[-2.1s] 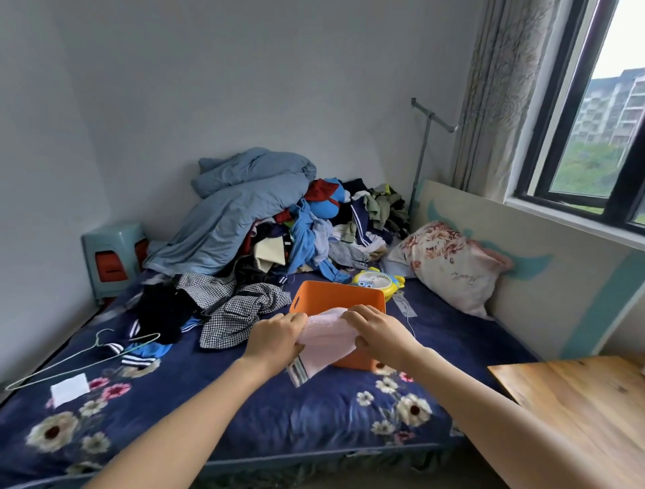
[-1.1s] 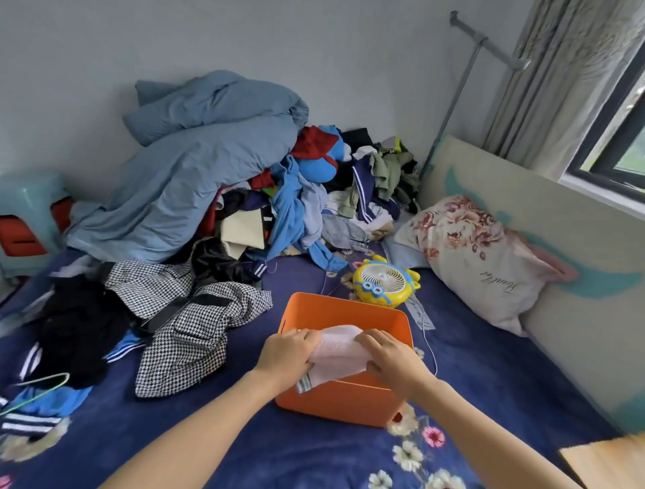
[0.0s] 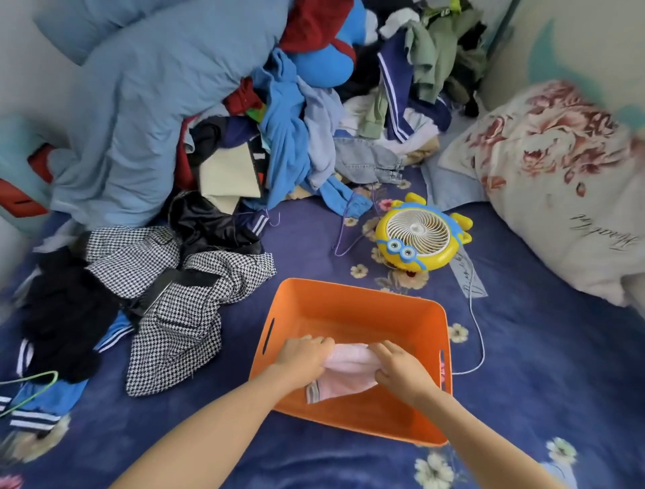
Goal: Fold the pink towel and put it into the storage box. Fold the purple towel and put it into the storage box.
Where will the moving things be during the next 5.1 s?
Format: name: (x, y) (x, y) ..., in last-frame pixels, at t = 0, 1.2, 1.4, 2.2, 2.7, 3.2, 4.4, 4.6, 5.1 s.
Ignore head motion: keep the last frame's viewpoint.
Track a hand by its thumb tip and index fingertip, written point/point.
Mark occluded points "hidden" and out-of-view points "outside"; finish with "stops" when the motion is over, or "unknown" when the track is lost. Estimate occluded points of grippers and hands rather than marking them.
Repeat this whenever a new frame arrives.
pink towel with striped edge: (345, 369) (314, 365) (312, 370) (312, 370) (312, 370) hidden hidden hidden hidden
left hand: (319, 353)/(326, 343) (293, 382)/(295, 380) (290, 366)/(288, 367) (349, 336)/(354, 319) outside outside unknown
right hand: (379, 364)/(367, 343) (340, 390)/(335, 370) (348, 369)/(344, 355) (470, 398)/(470, 355) outside unknown

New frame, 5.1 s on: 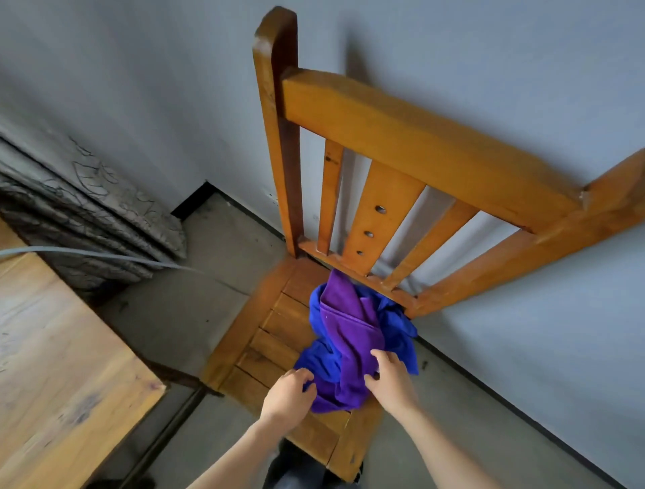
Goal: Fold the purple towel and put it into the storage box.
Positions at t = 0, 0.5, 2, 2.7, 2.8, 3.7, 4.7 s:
purple towel: (350, 340) (345, 337) outside (217, 456) (200, 387) (95, 469) (248, 283)
left hand: (312, 378)/(315, 374) (292, 370)/(295, 366) unknown
right hand: (365, 370)/(372, 346) (361, 343)/(369, 336) (277, 371)/(279, 120) unknown

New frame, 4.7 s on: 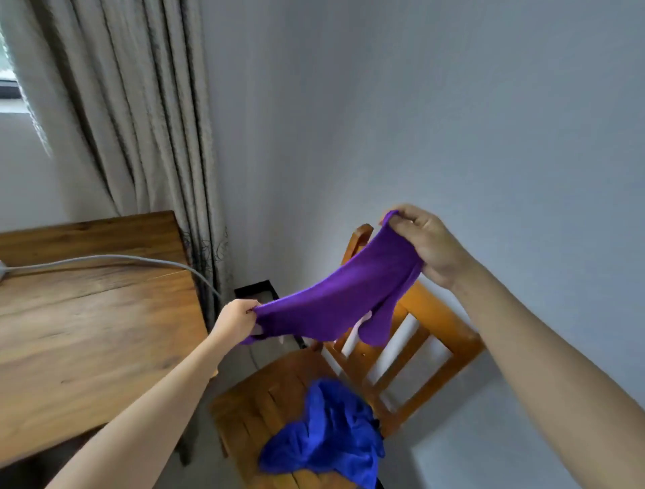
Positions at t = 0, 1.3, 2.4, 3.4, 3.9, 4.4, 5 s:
purple towel: (343, 295) outside outside outside outside (290, 462) (285, 438)
left hand: (249, 313)/(260, 318) outside outside outside outside outside (204, 434)/(201, 431)
right hand: (383, 217)/(378, 225) outside outside outside outside (351, 392)/(350, 391) (304, 359)/(304, 358)

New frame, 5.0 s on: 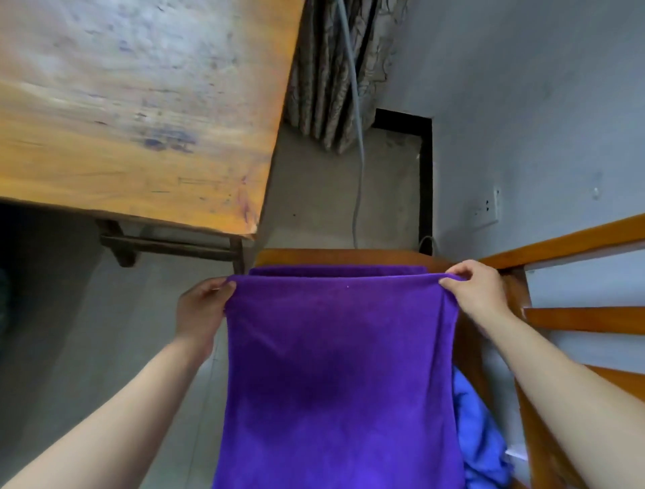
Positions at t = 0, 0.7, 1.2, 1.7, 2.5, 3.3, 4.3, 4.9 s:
purple towel: (341, 378) (341, 364) (335, 382) (468, 465) (356, 467) (351, 399) (363, 348) (347, 389)
left hand: (234, 282)/(234, 274) (250, 281)/(259, 269) (241, 283)/(237, 280) (13, 387)/outside outside (226, 363)/(230, 359) (209, 333)/(218, 322) (174, 456)/(186, 428)
right hand: (442, 278)/(444, 276) (427, 302)/(418, 272) (421, 289)/(420, 284) outside outside/(532, 472) (457, 340)/(458, 321) (485, 306)/(487, 293) (518, 446)/(513, 428)

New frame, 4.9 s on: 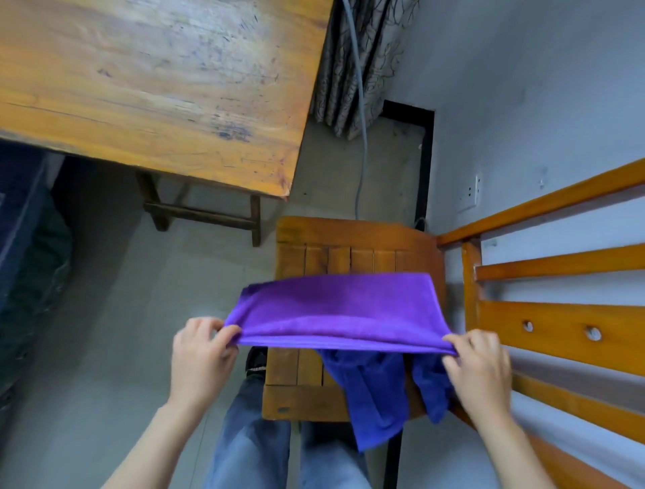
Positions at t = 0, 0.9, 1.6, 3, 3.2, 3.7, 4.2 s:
purple towel: (341, 312) (333, 364) (339, 351) (372, 349) (348, 341) (338, 336) (337, 337)
left hand: (228, 341)/(235, 326) (259, 346)/(256, 322) (248, 315)/(233, 307) (324, 395)/(330, 359) (323, 434)/(339, 389) (311, 444)/(317, 436) (310, 418)/(317, 357)
right hand: (454, 354)/(454, 345) (380, 324)/(399, 304) (415, 301)/(424, 303) (436, 343)/(445, 349) (372, 341)/(381, 351) (306, 342)/(314, 351) (367, 436)/(347, 382)

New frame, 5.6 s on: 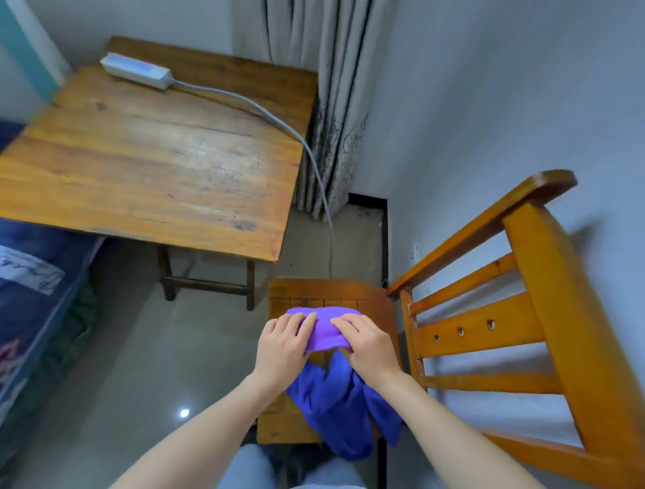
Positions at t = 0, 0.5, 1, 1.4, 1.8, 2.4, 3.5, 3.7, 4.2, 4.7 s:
purple towel: (324, 328) (354, 243) (385, 145) (220, 103) (6, 289) outside outside outside outside outside
left hand: (306, 356)/(311, 318) (315, 257)/(340, 212) (349, 131)/(392, 65) (179, 117)/(178, 18) outside unknown
right hand: (337, 341)/(334, 326) (392, 260)/(384, 220) (455, 148)/(455, 91) (287, 85)/(252, 11) (69, 235)/outside unknown

